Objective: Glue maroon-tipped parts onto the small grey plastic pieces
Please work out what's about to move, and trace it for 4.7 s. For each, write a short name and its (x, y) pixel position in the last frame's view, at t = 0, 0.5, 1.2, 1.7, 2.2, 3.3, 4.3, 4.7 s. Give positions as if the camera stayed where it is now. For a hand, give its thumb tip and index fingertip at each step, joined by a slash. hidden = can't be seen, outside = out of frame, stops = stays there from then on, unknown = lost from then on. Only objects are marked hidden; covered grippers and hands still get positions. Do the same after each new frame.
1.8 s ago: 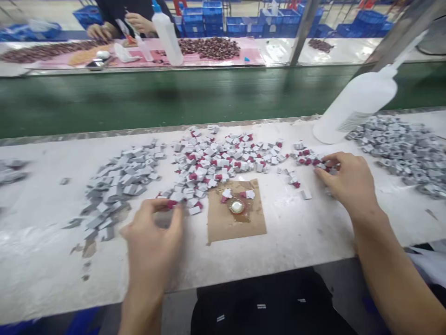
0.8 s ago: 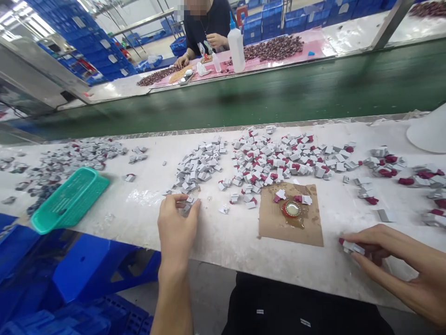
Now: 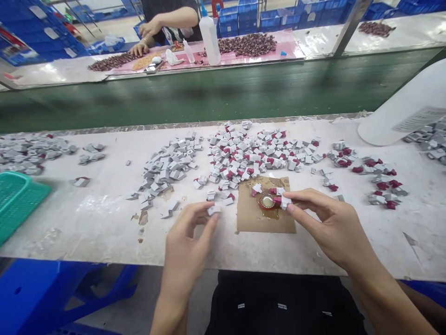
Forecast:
maroon-tipped part: (282, 201) (280, 199) (284, 209) (229, 174) hidden hidden hidden hidden
small grey plastic piece: (213, 210) (249, 208) (273, 208) (220, 175) hidden hidden hidden hidden
maroon-tipped part: (362, 167) hidden hidden hidden hidden (310, 217) (283, 207) (275, 204)
small grey plastic piece: hidden hidden hidden hidden hidden (206, 216) (223, 220) (220, 220)
left hand: (215, 213)/(213, 206) (252, 211)/(251, 205) (280, 208)/(283, 204) (230, 179)/(223, 170) (193, 186)/(192, 180) (209, 221)/(209, 211) (220, 223)/(227, 217) (222, 224)/(220, 211)
right hand: (287, 203)/(281, 197) (283, 202)/(278, 194) (287, 209)/(279, 196) (336, 168)/(327, 157) (346, 170)/(347, 167) (310, 220)/(306, 217) (288, 209)/(283, 205) (281, 204)/(273, 203)

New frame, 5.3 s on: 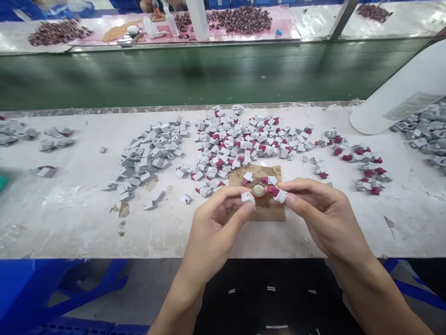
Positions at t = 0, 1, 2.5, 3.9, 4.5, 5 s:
maroon-tipped part: (277, 194) (221, 189) (213, 197) (213, 197) (213, 197) hidden
small grey plastic piece: (246, 196) (213, 192) hidden hidden hidden hidden
maroon-tipped part: hidden hidden (303, 195) (267, 191) (273, 197) (233, 176)
small grey plastic piece: hidden hidden (205, 215) (246, 198) (262, 196) (221, 179)
left hand: (255, 202)/(254, 195) (216, 199)/(219, 190) (201, 220)/(203, 211) (249, 202)/(252, 197) (267, 199)/(272, 193) (229, 185)/(230, 179)
right hand: (282, 192)/(277, 189) (341, 152)/(329, 143) (309, 200)/(306, 196) (272, 192)/(267, 187) (277, 201)/(274, 192) (313, 172)/(304, 161)

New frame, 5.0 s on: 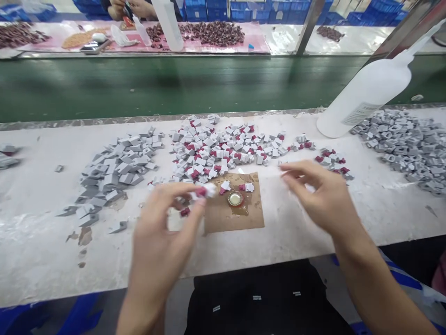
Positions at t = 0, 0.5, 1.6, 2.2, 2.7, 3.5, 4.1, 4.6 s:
maroon-tipped part: (206, 191) (167, 196) hidden hidden hidden hidden hidden hidden
small grey plastic piece: (193, 195) (160, 199) hidden hidden hidden hidden hidden hidden
maroon-tipped part: hidden hidden (260, 200) (241, 204) (238, 203) (247, 206) (225, 195) (169, 170)
small grey plastic piece: hidden hidden hidden (199, 244) (215, 228) (236, 205) (216, 197) (162, 173)
left hand: (201, 200)/(203, 193) (165, 201)/(168, 195) (166, 238)/(174, 234) (198, 247)/(205, 240) (215, 230)/(221, 222) (244, 210)/(247, 201) (215, 202)/(223, 195) (168, 174)/(169, 169)

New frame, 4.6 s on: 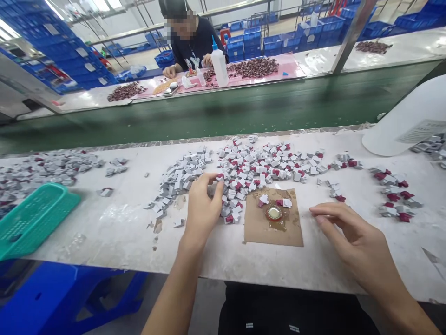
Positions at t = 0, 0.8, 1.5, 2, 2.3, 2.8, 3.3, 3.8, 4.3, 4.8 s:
maroon-tipped part: hidden hidden hidden hidden hidden hidden hidden (293, 140) (315, 221) (320, 216)
brown cardboard square with glue cap: (272, 217) (272, 217) (281, 218) (279, 219) (277, 217) (276, 207) stops
left hand: (219, 182)/(219, 177) (235, 207)/(228, 186) (236, 199)/(231, 179) (243, 197)/(257, 183) (252, 181)/(260, 181) (242, 183)/(259, 183) (248, 178)/(257, 180) (247, 182)/(253, 179) (189, 173)/(193, 170) (245, 227)/(245, 222)
right hand: (317, 215)/(310, 214) (299, 234)/(298, 216) (308, 225)/(301, 212) (314, 219)/(300, 207) (275, 180)/(276, 173) (280, 174)/(281, 170) (288, 132)/(293, 126) (294, 139)/(288, 141) (325, 234)/(322, 223) (324, 223)/(312, 214)

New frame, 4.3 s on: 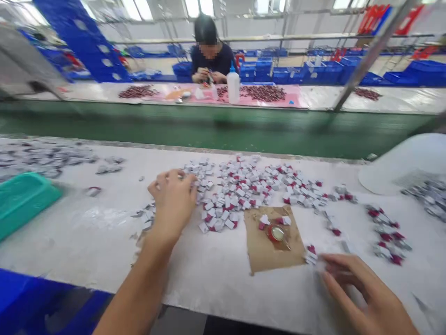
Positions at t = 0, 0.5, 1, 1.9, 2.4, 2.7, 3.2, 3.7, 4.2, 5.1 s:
maroon-tipped part: (311, 254) (323, 248) (323, 255) (292, 243) (306, 242) (309, 248) (316, 262) (266, 151) (255, 136) (242, 129)
small grey plastic piece: hidden (261, 249) (257, 265) (269, 259) (285, 246) (295, 245) (306, 259) (263, 151) (253, 136) (241, 130)
maroon-tipped part: (372, 156) (372, 156) (372, 156) (372, 156) (372, 156) (372, 156) (372, 156) (293, 144) (300, 159) (329, 252)
left hand: (188, 185)/(193, 182) (241, 254)/(241, 247) (244, 271)/(241, 262) (261, 255)/(263, 249) (285, 244)/(284, 235) (298, 244)/(297, 235) (302, 257)/(304, 252) (261, 161)/(263, 158) (257, 139)/(251, 138) (194, 197)/(197, 189)
right hand: (321, 271)/(318, 257) (320, 258)/(309, 246) (325, 260)/(316, 254) (295, 239)/(283, 234) (307, 237)/(302, 230) (310, 243)/(304, 235) (304, 256)/(296, 247) (285, 148)/(285, 144) (293, 166)/(289, 166) (331, 265)/(324, 255)

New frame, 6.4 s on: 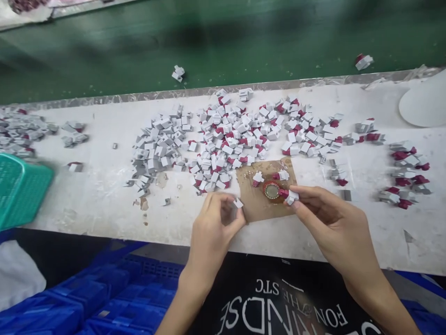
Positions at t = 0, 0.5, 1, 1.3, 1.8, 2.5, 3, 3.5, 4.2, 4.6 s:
maroon-tipped part: (289, 196) (287, 197) (286, 196) (285, 195) (301, 192) (313, 189) (255, 69) (268, 49) (245, 37) (245, 37)
small grey plastic piece: (238, 203) (236, 201) (239, 203) (238, 203) (248, 198) (297, 185) (251, 70) (264, 50) (240, 40) (240, 40)
maroon-tipped part: (363, 61) (363, 61) (363, 61) (363, 61) (363, 61) (363, 61) (258, 61) (310, 93) (311, 200) (313, 203)
left hand: (233, 209)/(233, 204) (232, 207)/(231, 202) (236, 206)/(237, 204) (236, 206)/(239, 203) (250, 203)/(249, 198) (295, 193)/(299, 187) (251, 119)/(248, 113) (268, 52)/(261, 51) (180, 129)/(188, 124) (192, 126)/(192, 123)
right hand: (291, 201)/(286, 190) (292, 202)/(286, 193) (292, 201)/(284, 192) (291, 200)/(281, 192) (300, 197)/(298, 185) (300, 196)/(294, 183) (260, 63)/(253, 52) (314, 68)/(304, 93) (315, 205)/(308, 195) (324, 209)/(313, 205)

